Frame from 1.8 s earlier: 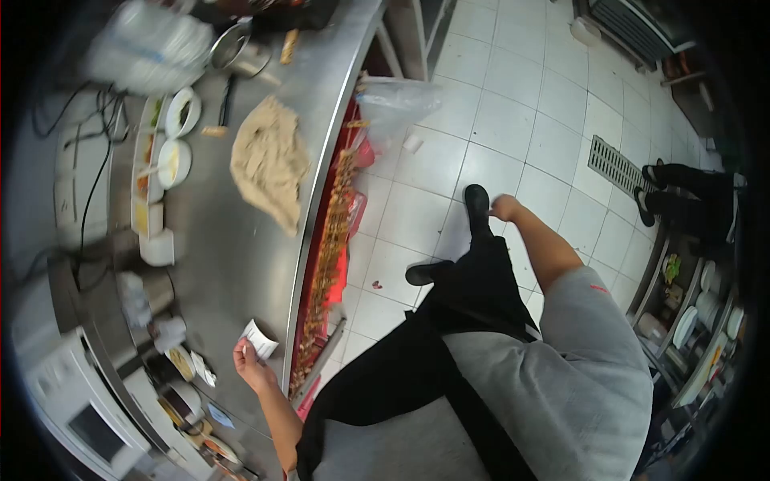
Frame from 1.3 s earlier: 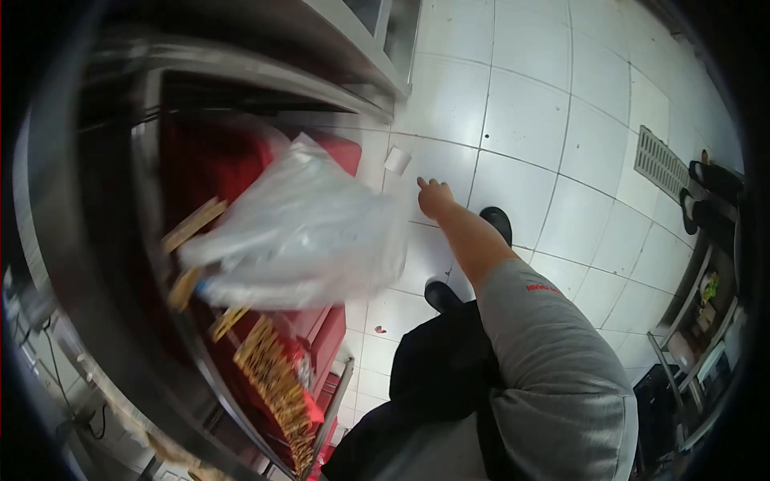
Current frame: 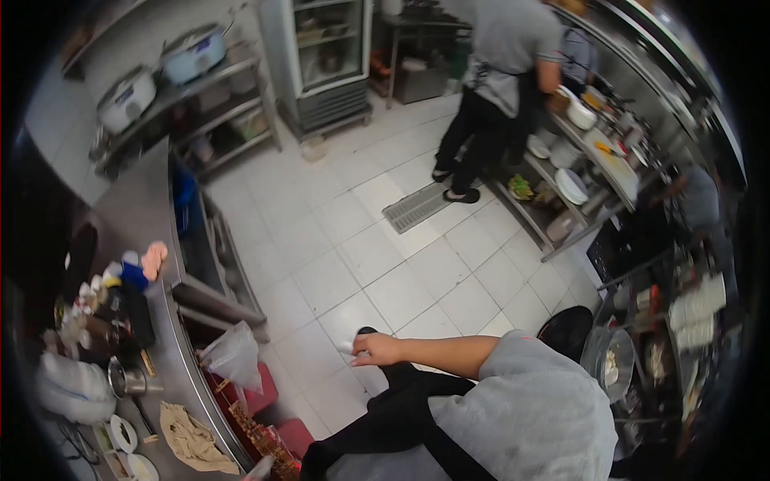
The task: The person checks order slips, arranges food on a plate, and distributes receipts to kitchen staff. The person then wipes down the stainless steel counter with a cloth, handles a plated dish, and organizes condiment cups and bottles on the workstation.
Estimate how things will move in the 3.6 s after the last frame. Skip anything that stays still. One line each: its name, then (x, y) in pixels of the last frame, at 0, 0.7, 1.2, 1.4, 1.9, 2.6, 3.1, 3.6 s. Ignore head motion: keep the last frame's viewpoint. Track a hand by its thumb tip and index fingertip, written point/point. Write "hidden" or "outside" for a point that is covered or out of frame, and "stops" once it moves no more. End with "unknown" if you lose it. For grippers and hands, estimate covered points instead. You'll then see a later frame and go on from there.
white order slip: (260, 469) (609, 232) (638, 175) (638, 141) (647, 122) (656, 101) (648, 104) (676, 216)
white order slip: (346, 350) (583, 239) (653, 187) (661, 168) (672, 99) (668, 106) (669, 106) hidden
left hand: (273, 474)/(269, 463) (606, 231)/(600, 232) (640, 169)/(640, 173) (640, 136)/(638, 135) (660, 100)/(661, 100) (657, 98)/(656, 98) (647, 92)/(650, 100) (676, 206)/(681, 211)
right hand: (359, 371)/(360, 361) (629, 228)/(621, 224) (656, 194)/(656, 190) (663, 174)/(666, 170) (673, 109)/(673, 107) (670, 114)/(670, 109) (670, 115)/(672, 113) (675, 223)/(679, 229)

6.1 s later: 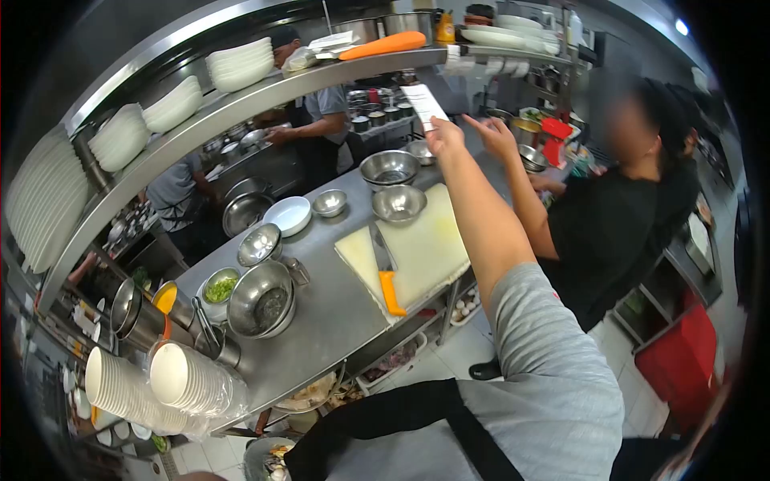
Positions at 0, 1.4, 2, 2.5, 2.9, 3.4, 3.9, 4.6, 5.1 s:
right hand: (431, 113)/(432, 109) (397, 425)/(378, 433) (340, 480)/(340, 477) outside unknown

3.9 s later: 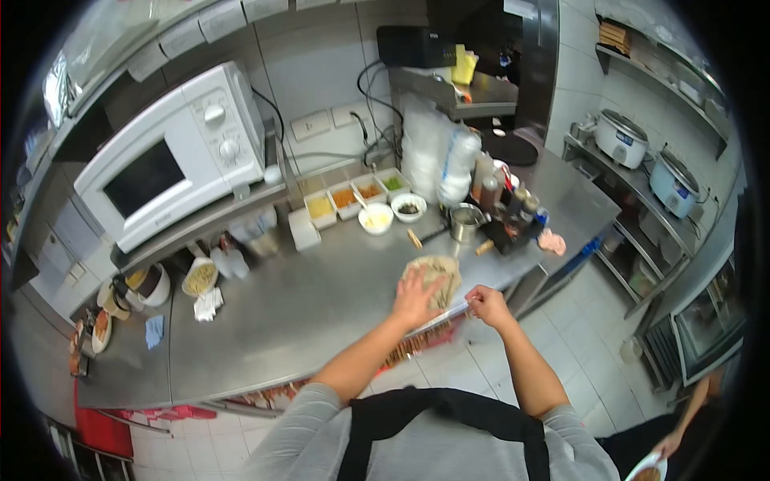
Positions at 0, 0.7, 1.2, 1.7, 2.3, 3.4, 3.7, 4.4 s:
beige wiping cloth: (434, 279) (405, 279) (404, 281) (403, 279) (395, 284) (397, 294) stops
white plate with omelette: (647, 470) (647, 470) (647, 470) (647, 470) (259, 319) (321, 292) (348, 269) (410, 252)
left hand: (438, 312)/(441, 279) (412, 297)/(398, 273) (410, 306)/(395, 288) (401, 316)/(388, 301) (267, 350)/(256, 360) (287, 329)/(282, 320) (306, 299)/(304, 290) (358, 254)/(359, 245)
right hand: (470, 306)/(469, 305) (444, 10)/(437, 5) outside (455, 10)/outside (416, 290)/(401, 288) (344, 243)/(335, 249) (374, 223)/(363, 229) (454, 213)/(442, 213)

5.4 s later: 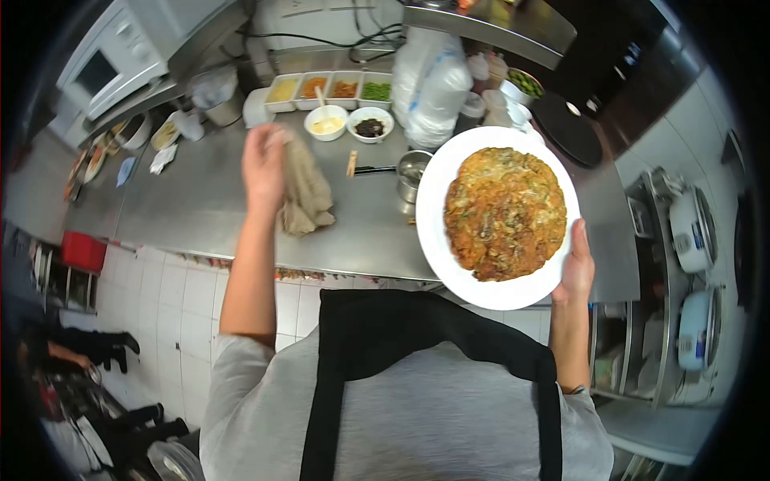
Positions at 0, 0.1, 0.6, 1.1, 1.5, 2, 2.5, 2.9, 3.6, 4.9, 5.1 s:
beige wiping cloth: (304, 186) (325, 187) (333, 212) (342, 235) (348, 252) (347, 238) (348, 234) (348, 234) (348, 234) (362, 229) (351, 227)
white plate with omelette: (499, 218) (454, 221) (402, 237) (409, 226) (415, 189) (599, 248) (585, 239) (588, 193) hidden hidden hidden
pile of white paper slips: (162, 159) (162, 159) (162, 159) (162, 159) (162, 159) (162, 159) (162, 159) (162, 159) (162, 159) (171, 159) (189, 166)
left hand: (282, 138)/(280, 131) (328, 122)/(325, 114) (359, 173)/(371, 164) (330, 211)/(341, 200) (341, 265)/(350, 257) (332, 249)/(320, 223) (331, 240)/(307, 228) (331, 239)/(304, 227) (295, 247)/(283, 217) (162, 164)/(159, 162) (181, 174)/(181, 164)
right hand: (580, 221)/(558, 206) (540, 208)/(519, 196) (482, 213)/(463, 203) (487, 219)/(471, 207) (491, 219)/(477, 199) (626, 301)/(622, 281) (600, 265)/(597, 257) (622, 206)/(623, 205) unknown

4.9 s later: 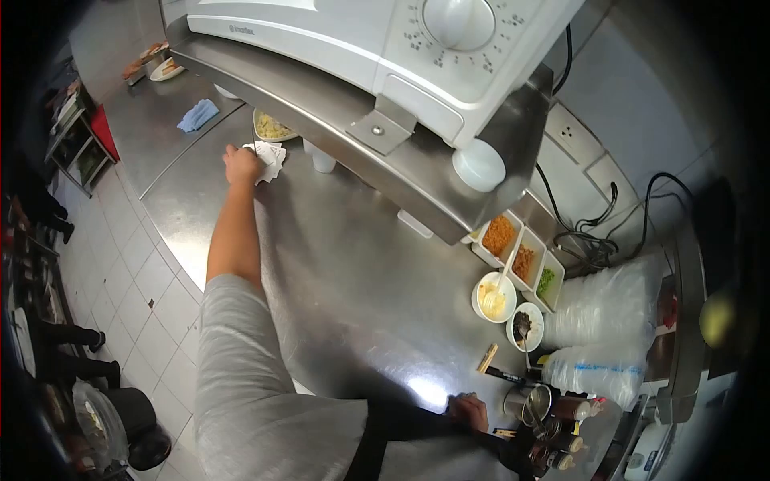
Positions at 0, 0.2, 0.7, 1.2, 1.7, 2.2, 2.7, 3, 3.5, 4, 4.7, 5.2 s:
beige wiping cloth: (455, 409) (451, 410) (456, 410) (464, 421) (462, 432) stops
pile of white paper slips: (267, 160) (291, 199) (349, 188) (337, 195) stops
left hand: (253, 161)/(250, 153) (276, 206)/(283, 190) (352, 196)/(334, 176) (421, 242)/(442, 219) (434, 283)/(459, 251) (387, 391)/(391, 368) (380, 386)/(375, 363) (381, 385)/(377, 361) (378, 387)/(375, 360) (378, 386)/(374, 359) (376, 385)/(375, 358) (385, 396)/(403, 381)
right hand: (448, 411)/(457, 402) (451, 411)/(458, 403) (458, 419)/(464, 410) (458, 422)/(465, 413) (461, 425)/(465, 416) unknown

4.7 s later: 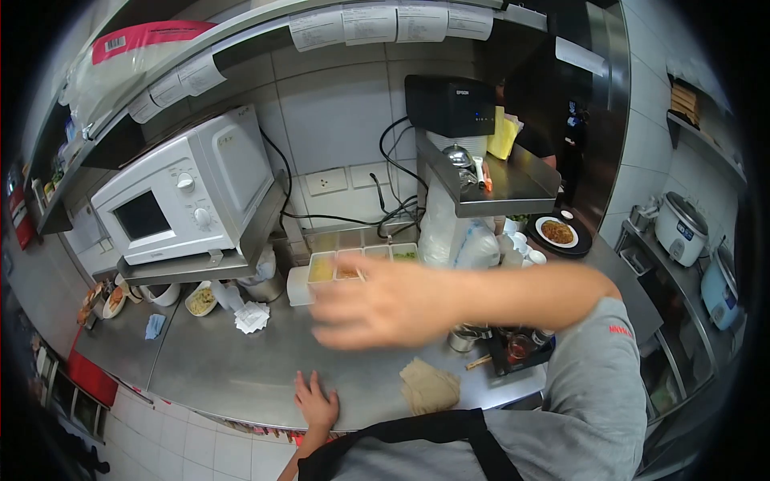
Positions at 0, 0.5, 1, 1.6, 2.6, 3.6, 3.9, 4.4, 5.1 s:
small white sauce cup: hidden hidden (554, 297) (554, 297) (553, 292) (539, 242) stops
small white sauce cup: hidden hidden (554, 295) (554, 295) (550, 293) (537, 244) (547, 261) (552, 256) (561, 248)
squeeze bottle of tan sauce: hidden hidden hidden (495, 220) (495, 220) (495, 220) (495, 220) (495, 220) (558, 184)
left hand: (333, 394)/(313, 374) (339, 394)/(332, 372) (385, 382)/(365, 370) (373, 406)/(360, 396) (389, 393)/(375, 386) stops
right hand: (364, 328)/(326, 323) (588, 290)/(587, 276) (630, 273)/(629, 265) (586, 253)/(585, 250) (554, 305)/(554, 291) (535, 253)/(539, 249) (545, 269)/(548, 261) (518, 234)/(515, 217) (557, 178)/(563, 165)

